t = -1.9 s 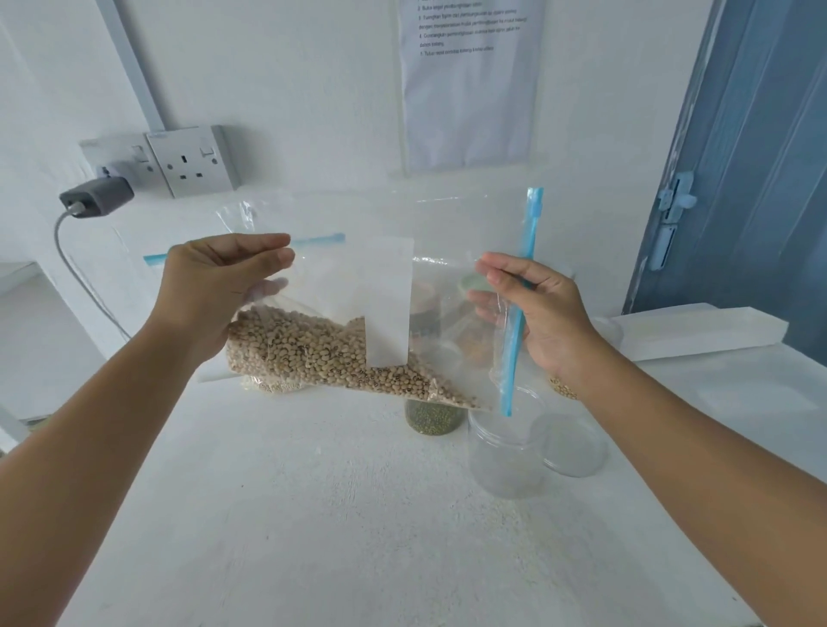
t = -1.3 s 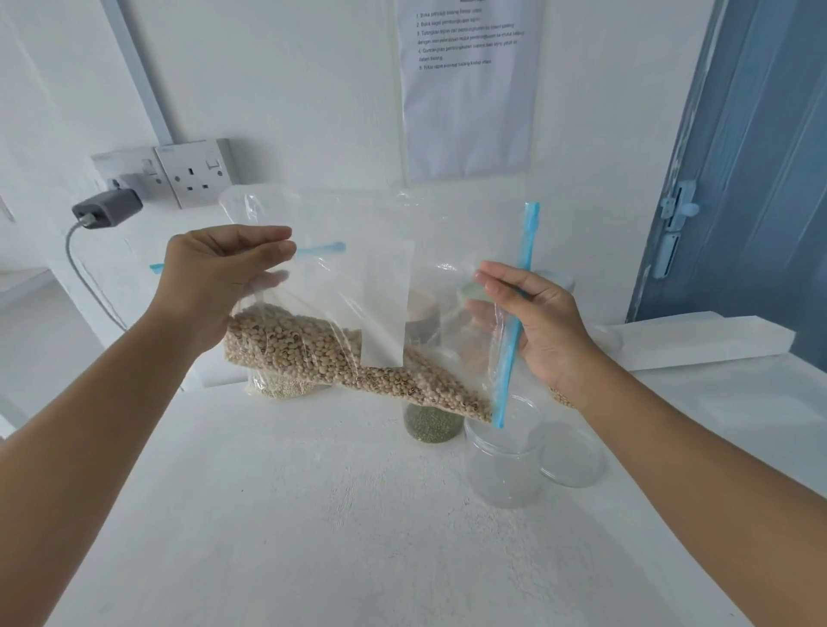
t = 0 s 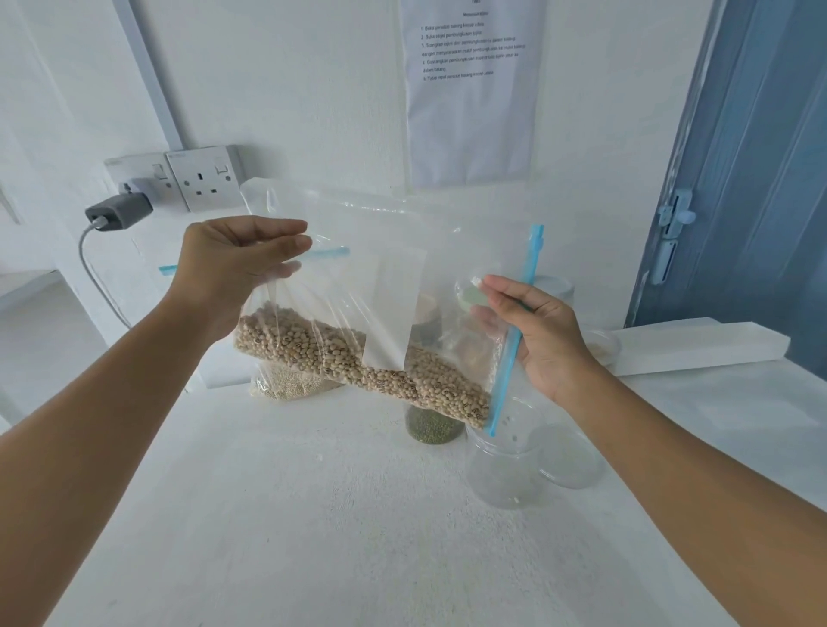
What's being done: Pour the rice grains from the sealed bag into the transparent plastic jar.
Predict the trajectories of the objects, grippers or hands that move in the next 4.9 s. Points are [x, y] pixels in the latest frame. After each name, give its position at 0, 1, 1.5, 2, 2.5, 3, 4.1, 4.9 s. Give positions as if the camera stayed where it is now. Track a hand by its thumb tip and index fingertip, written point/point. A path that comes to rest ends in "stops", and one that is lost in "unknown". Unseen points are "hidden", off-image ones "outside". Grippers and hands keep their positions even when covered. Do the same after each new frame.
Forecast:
clear zip bag with blue seal and white label: [385, 308] [380, 293] [380, 300] [382, 302] [384, 296] [385, 302] [397, 296] [392, 294]
left hand: [305, 243]/[303, 228] [294, 225]/[290, 209] [291, 237]/[291, 223] [296, 246]/[291, 227] [296, 236]/[292, 221] [301, 239]/[296, 225] [316, 233]/[311, 219] [308, 228]/[303, 212]
right hand: [492, 300]/[488, 283] [483, 284]/[482, 268] [486, 288]/[483, 271] [486, 286]/[482, 270] [489, 287]/[487, 270] [492, 295]/[489, 278] stops

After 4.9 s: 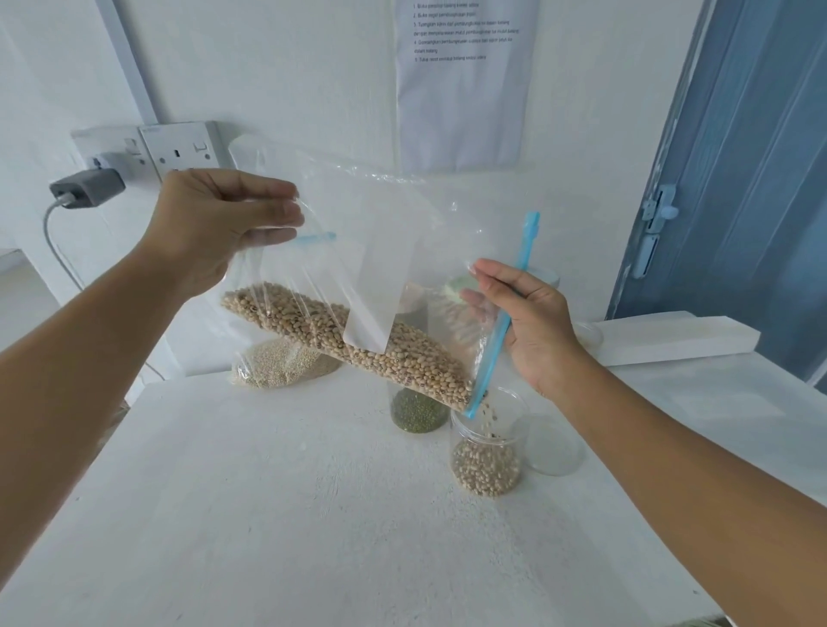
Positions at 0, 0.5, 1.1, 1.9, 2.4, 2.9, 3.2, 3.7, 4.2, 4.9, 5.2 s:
left hand: [294, 211]/[288, 194] [299, 210]/[294, 193] [300, 208]/[295, 194] [298, 205]/[293, 187] [301, 201]/[293, 182] [299, 198]/[293, 178] [298, 196]/[292, 176] [298, 194]/[291, 176] [301, 190]/[294, 173] stops

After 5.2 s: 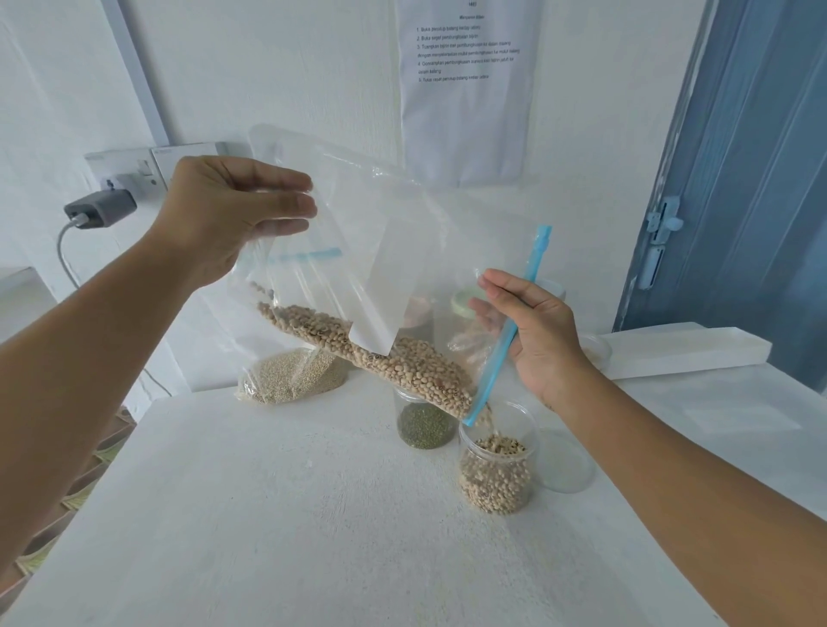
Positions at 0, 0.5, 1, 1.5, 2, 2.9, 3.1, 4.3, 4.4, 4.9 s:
clear zip bag with blue seal and white label: [390, 284] [394, 282] [399, 286] [402, 286] [401, 286] [409, 283] stops
left hand: [310, 205]/[303, 187] [314, 203]/[307, 183] [320, 202]/[313, 182] [324, 204]/[316, 184] [321, 203]/[314, 182] [326, 200]/[318, 179] [327, 195]/[319, 175] [331, 201]/[325, 181] stops
right hand: [486, 292]/[486, 276] [490, 291]/[490, 274] [493, 297]/[493, 280] [495, 299]/[495, 281] [494, 298]/[494, 280] [501, 297]/[503, 279] [505, 293]/[505, 275] [498, 301]/[502, 284] stops

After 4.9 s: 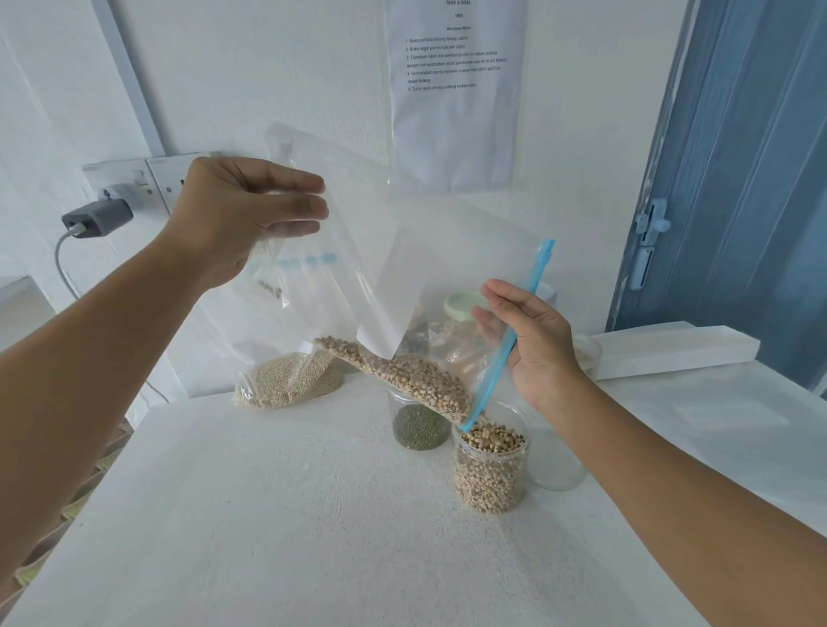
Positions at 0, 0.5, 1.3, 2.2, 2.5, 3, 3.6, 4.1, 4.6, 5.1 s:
clear zip bag with blue seal and white label: [402, 290] [407, 292] [413, 291] [424, 293] [423, 295] [428, 300] [421, 316] stops
left hand: [323, 208]/[315, 188] [329, 210]/[322, 188] [336, 210]/[330, 189] [353, 209]/[348, 188] [352, 208]/[347, 187] [326, 262]/[347, 211] [305, 285]/[324, 278] [304, 327]/[314, 316] [283, 314]/[306, 294] [284, 306]/[293, 291]
right hand: [486, 302]/[489, 286] [491, 306]/[493, 290] [496, 305]/[499, 291] [504, 308]/[507, 294] [504, 310]/[505, 297] [511, 316]/[513, 299] [503, 321]/[505, 304] [504, 324]/[505, 306] [513, 324]/[512, 307] [513, 320]/[514, 305]

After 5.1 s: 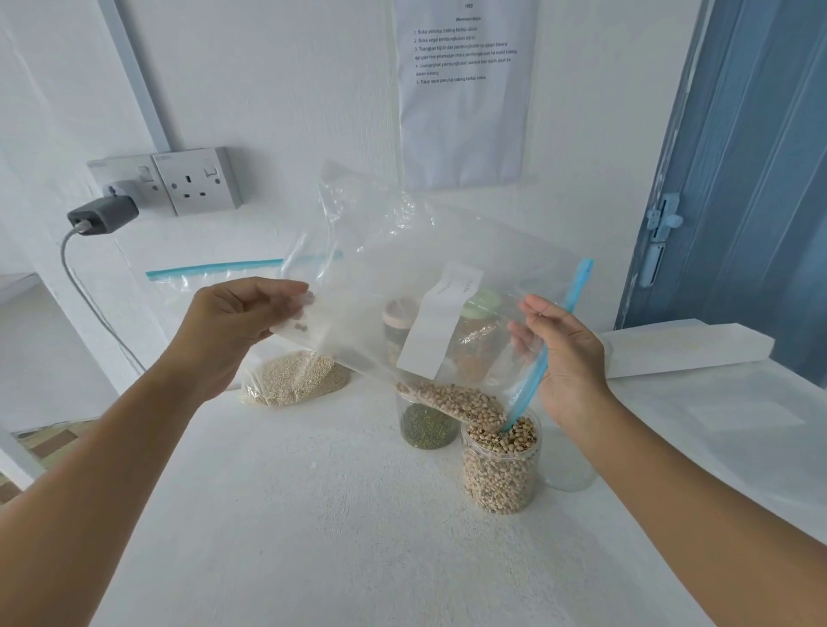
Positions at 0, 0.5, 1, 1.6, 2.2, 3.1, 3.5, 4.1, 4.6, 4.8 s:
clear zip bag with blue seal and white label: [437, 313] [435, 315] [432, 313] [435, 316] [443, 316] [467, 341] [470, 345] stops
left hand: [293, 304]/[301, 289] [298, 325]/[286, 298] [281, 308]/[271, 284] [301, 315]/[268, 309] [410, 374]/[417, 362] [421, 358]/[435, 346] [433, 369]/[447, 356] [448, 383]/[466, 370] [457, 382]/[474, 367] [465, 398]/[485, 388]
right hand: [525, 318]/[526, 302] [524, 320]/[524, 304] [524, 321]/[526, 304] [524, 325]/[527, 309] [533, 330]/[533, 314] [524, 367]/[518, 358] [530, 369]/[523, 358] [512, 389]/[515, 360] [519, 382]/[519, 359] [519, 382]/[518, 358]

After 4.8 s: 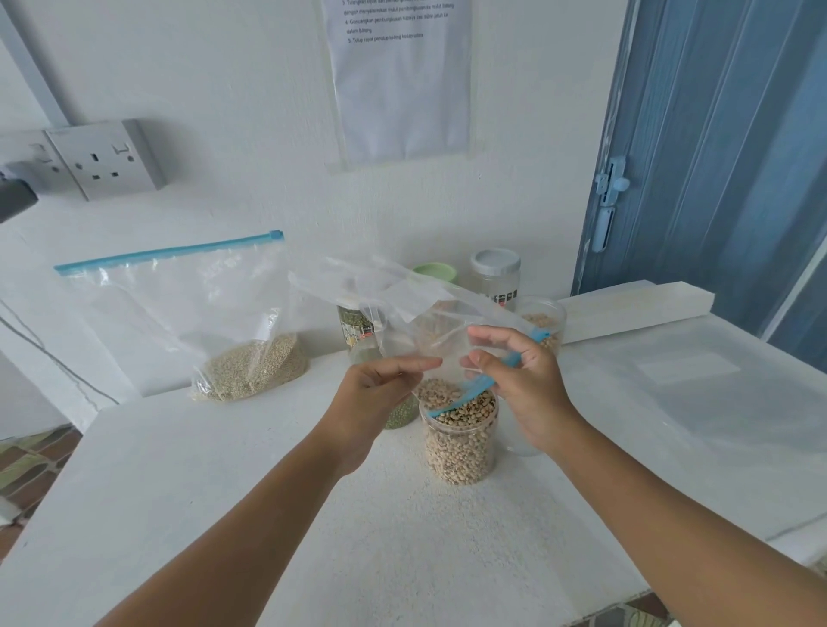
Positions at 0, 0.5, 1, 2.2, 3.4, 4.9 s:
clear zip bag with blue seal and white label: [426, 318] [431, 318] [435, 315] [435, 313] [439, 314] [238, 393]
left hand: [418, 375]/[437, 363] [413, 370]/[434, 360] [428, 363]/[443, 349] [433, 380]/[447, 369] [421, 370]/[431, 352] [220, 331]/[249, 324]
right hand: [473, 354]/[470, 330] [471, 359]/[477, 328] [479, 352]/[485, 321] [481, 348]/[484, 322] [496, 321]/[495, 295] [344, 310]/[315, 311]

